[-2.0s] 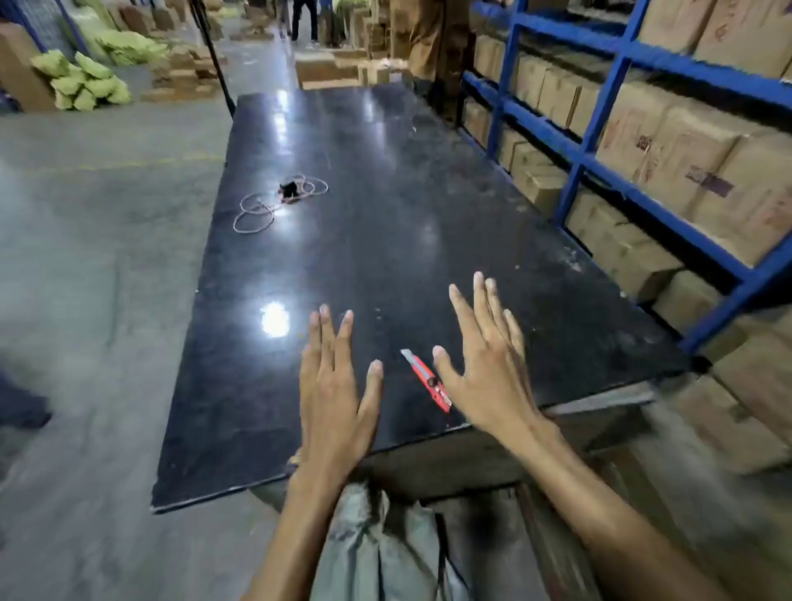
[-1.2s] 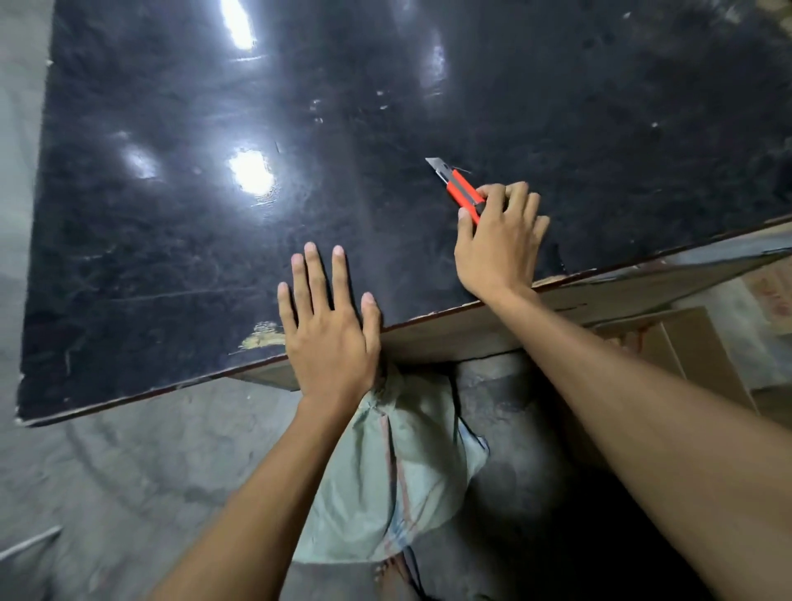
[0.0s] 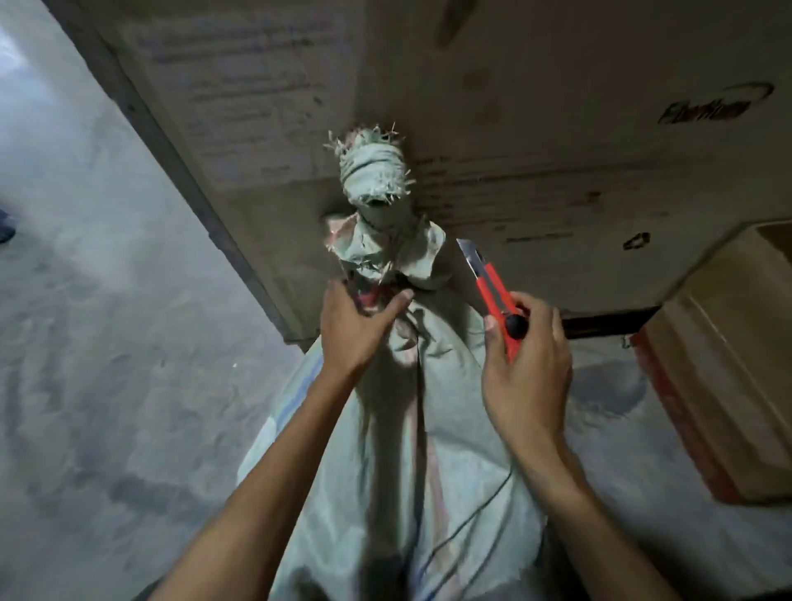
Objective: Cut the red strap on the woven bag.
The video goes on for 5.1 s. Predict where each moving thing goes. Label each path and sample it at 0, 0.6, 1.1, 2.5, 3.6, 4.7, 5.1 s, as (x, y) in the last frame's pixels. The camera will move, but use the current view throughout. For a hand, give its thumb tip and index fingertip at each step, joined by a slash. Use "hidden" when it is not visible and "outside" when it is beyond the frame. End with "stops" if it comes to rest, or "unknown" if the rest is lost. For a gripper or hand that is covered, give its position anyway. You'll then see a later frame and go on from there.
red utility knife: (497, 301) (520, 510) (465, 503) (480, 469) (450, 509) (428, 487) (420, 480)
pale green woven bag: (402, 427) (406, 478) (387, 529) (412, 508) (400, 516) (380, 523) (373, 524)
red plastic strap: (404, 260) (432, 358) (367, 383) (408, 382) (408, 382) (385, 377) (378, 374)
left hand: (409, 292)/(368, 280) (431, 327)/(436, 320) (363, 354)/(391, 376) (419, 396)/(387, 351) (430, 399)/(370, 354) (344, 348)/(359, 366) (336, 339)/(332, 397)
right hand: (491, 321)/(506, 300) (483, 423)/(533, 419) (480, 437)/(465, 397) (480, 418)/(480, 374) (460, 469)/(451, 415) (427, 458)/(446, 424) (420, 452)/(439, 436)

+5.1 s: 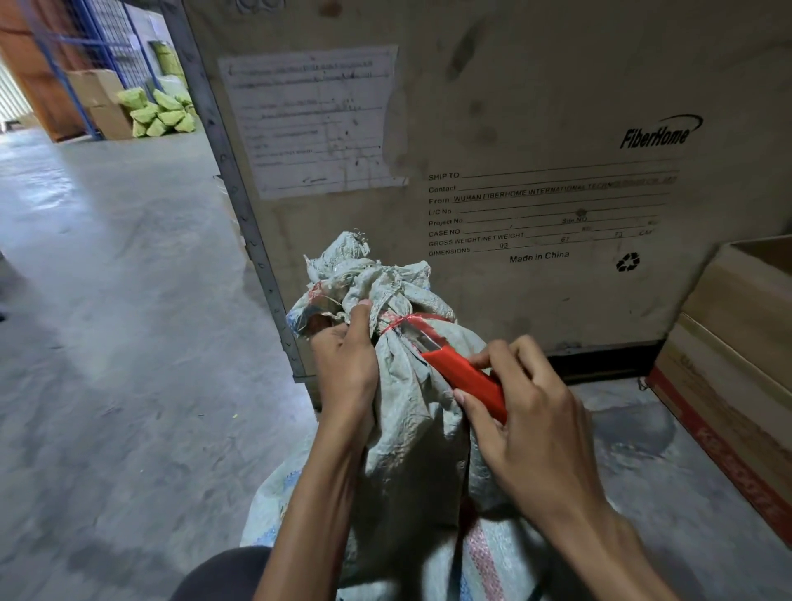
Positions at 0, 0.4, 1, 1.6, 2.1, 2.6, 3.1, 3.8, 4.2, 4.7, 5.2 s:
red utility knife: (460, 372) (479, 357) (607, 274) (617, 287) (601, 292) (618, 289) (595, 303) (518, 318) (514, 307) (500, 308) (497, 329)
pale green woven bag: (408, 452) (425, 453) (450, 410) (462, 406) (456, 427) (484, 442) (480, 449) (463, 432) (460, 429) (457, 419) (454, 437)
red plastic strap: (406, 320) (416, 320) (492, 381) (527, 437) (541, 464) (590, 501) (580, 512) (542, 459) (537, 457) hidden hidden
left hand: (364, 298)/(360, 350) (383, 306)/(380, 358) (462, 340)/(454, 313) (458, 318)/(455, 333) (488, 338)/(442, 294) (502, 330)/(514, 340) (480, 326)/(486, 345) (440, 290)/(422, 347) (439, 290)/(414, 348) (419, 266)/(394, 355) (421, 283)/(405, 357)
right hand: (451, 395)/(471, 368) (466, 358)/(497, 348) (621, 285)/(572, 286) (534, 313)/(572, 290) (531, 308)/(561, 301) (546, 309)/(572, 299) (532, 321)/(551, 311) (530, 341)/(513, 274) (526, 336)/(514, 266) (511, 338)/(499, 259) (516, 377)/(485, 282)

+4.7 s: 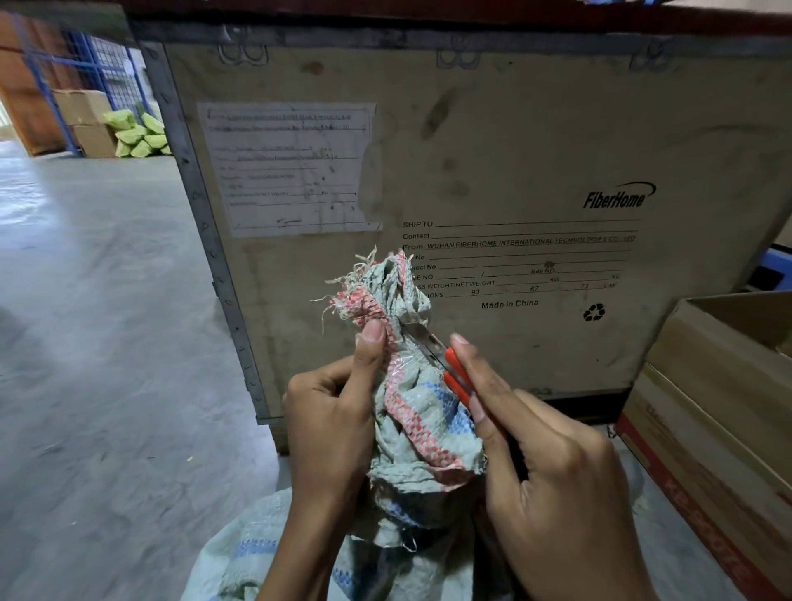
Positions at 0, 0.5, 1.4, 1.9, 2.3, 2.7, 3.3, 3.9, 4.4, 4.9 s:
red utility knife: (459, 375) (455, 396) (545, 372) (565, 354) (602, 355) (605, 356) (582, 363) (548, 362) (554, 363) (589, 355)
pale green woven bag: (415, 489) (410, 510) (422, 530) (448, 536) (440, 520) (465, 533) (432, 487) (419, 485) (412, 477) (438, 486)
red plastic strap: hidden hidden outside outside (557, 596) (549, 597) (444, 521) (434, 505) (421, 506) (525, 534)
left hand: (381, 324)/(353, 414) (383, 341)/(364, 417) (415, 367)/(453, 414) (453, 386)/(440, 445) (415, 380)/(417, 406) (493, 466)/(487, 416) (367, 398)/(378, 393) (425, 372)/(411, 375) (413, 377)/(402, 373) (370, 341)/(431, 363)
right hand: (470, 406)/(458, 326) (475, 447)/(444, 348) (482, 395)/(496, 357) (511, 365)/(513, 358) (552, 359)/(562, 368) (522, 361)/(564, 389) (512, 390)/(548, 387) (523, 352)/(498, 379) (518, 353)/(499, 373) (539, 372)/(532, 355)

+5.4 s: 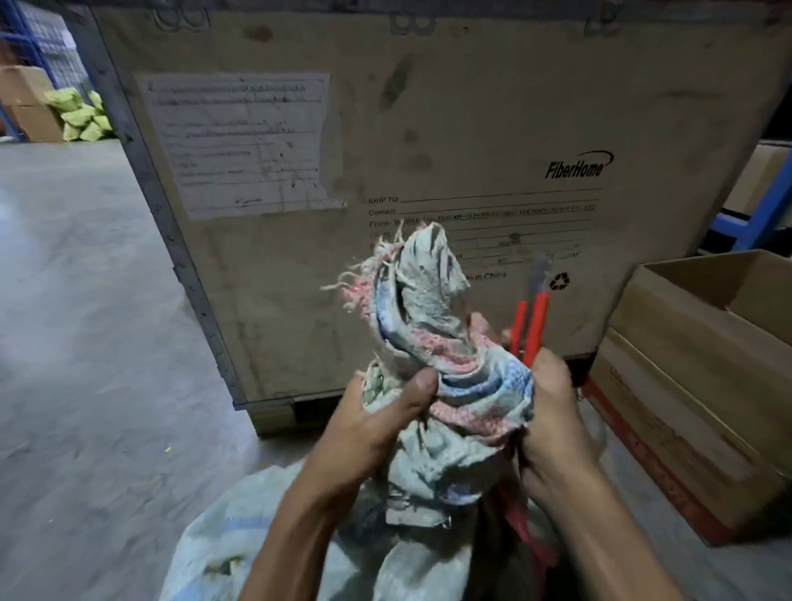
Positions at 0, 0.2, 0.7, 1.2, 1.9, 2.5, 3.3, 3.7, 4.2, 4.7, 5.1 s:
red utility knife: (530, 332) (579, 318) (579, 311) (565, 314) (505, 375) (495, 387) (498, 354) (499, 338) (515, 355) (520, 335) (528, 359)
pale green woven bag: (408, 471) (404, 467) (448, 433) (429, 471) (397, 474) (408, 484) (385, 482) (398, 483) (398, 496) (386, 473) (373, 498)
red plastic strap: (520, 520) (503, 481) (519, 490) hidden hidden (300, 387) (412, 500) (394, 497) (370, 494) (347, 491) (382, 477)
left hand: (442, 385)/(448, 356) (433, 363)/(412, 344) (522, 406)/(445, 379) (442, 394)/(435, 353) (420, 380)/(378, 344) (415, 385)/(390, 335) (381, 382)/(359, 368) (407, 363)/(396, 371) (345, 363)/(366, 375) (290, 320)/(285, 378) (374, 404)/(318, 352)
right hand: (476, 339)/(460, 343) (544, 295)/(520, 318) (488, 327)/(528, 345) (502, 332)/(495, 319) (488, 364)/(485, 375) (462, 381)/(487, 378) (496, 350)/(525, 409) (428, 361)/(439, 335) (475, 388)/(466, 408) (462, 384)/(463, 355) (499, 312)/(464, 316)

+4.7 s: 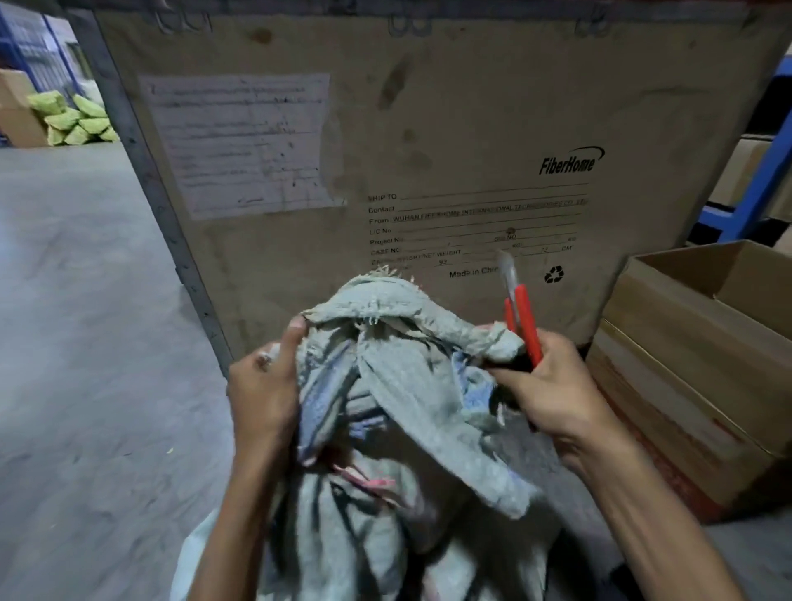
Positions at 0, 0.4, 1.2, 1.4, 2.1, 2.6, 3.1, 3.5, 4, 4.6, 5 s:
red utility knife: (521, 322) (530, 345) (534, 317) (512, 312) (392, 424) (451, 376) (418, 366) (405, 386) (386, 414) (388, 415) (391, 407)
pale green woven bag: (396, 459) (384, 483) (377, 523) (356, 501) (320, 478) (330, 471) (333, 497) (338, 507) (330, 492) (325, 491) (329, 478)
red plastic strap: (359, 477) (392, 463) (373, 489) (368, 401) (325, 378) (315, 379) (360, 406) (356, 423) (357, 389) (345, 367) (353, 359)
left hand: (297, 315)/(294, 371) (381, 394)/(325, 345) (356, 399)/(386, 426) (296, 349)/(356, 348) (239, 335)/(274, 348) (222, 331)/(264, 346) (256, 354)/(290, 380) (272, 370)/(306, 381) (261, 348)/(302, 360) (239, 349)/(280, 367) (247, 335)/(301, 352)
right hand: (467, 372)/(467, 343) (501, 300)/(467, 306) (500, 317)/(503, 328) (491, 299)/(468, 328) (358, 420)/(424, 450) (405, 367)/(429, 404) (361, 388)/(367, 396) (362, 414)/(373, 421) (370, 412)/(406, 405) (366, 416)/(409, 416) (369, 405)/(413, 410)

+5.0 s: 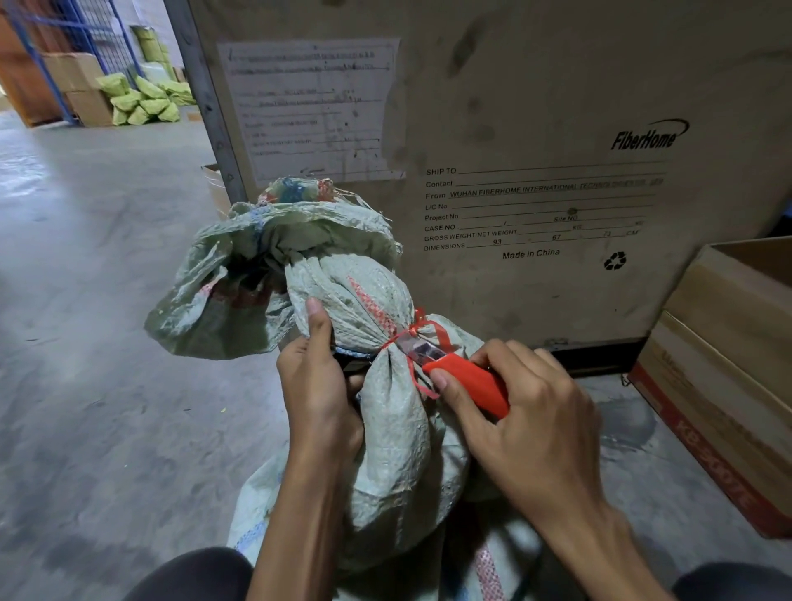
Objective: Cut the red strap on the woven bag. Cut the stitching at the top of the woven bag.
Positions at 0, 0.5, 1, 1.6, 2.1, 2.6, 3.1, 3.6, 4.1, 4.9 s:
red utility knife: (458, 375) (453, 386) (459, 385) (463, 385) (471, 375) (525, 340) (607, 437) outside outside hidden
pale green woven bag: (390, 440) (384, 437) (393, 446) (395, 446) (397, 442) (407, 461) (421, 480) (414, 514) (404, 461) (502, 465)
red plastic strap: (416, 328) (398, 329) (400, 332) (408, 333) (417, 328) (426, 335) (480, 398) (490, 426) (472, 418) (672, 578)
left hand: (316, 298)/(367, 317) (304, 309)/(347, 304) (329, 315)/(380, 314) (329, 308)/(382, 305) (359, 292)/(384, 306) (386, 335)/(371, 353) (433, 358)/(415, 357) (453, 377)/(412, 373) (418, 356)/(426, 353) (473, 304)/(452, 373)
right hand: (437, 371)/(478, 381) (430, 382)/(472, 396) (432, 379)/(476, 394) (435, 378)/(487, 400) (443, 367)/(481, 386) (494, 321)/(514, 349) (593, 447)/(616, 433) outside (541, 273)/(500, 296) (598, 274)/(553, 282)

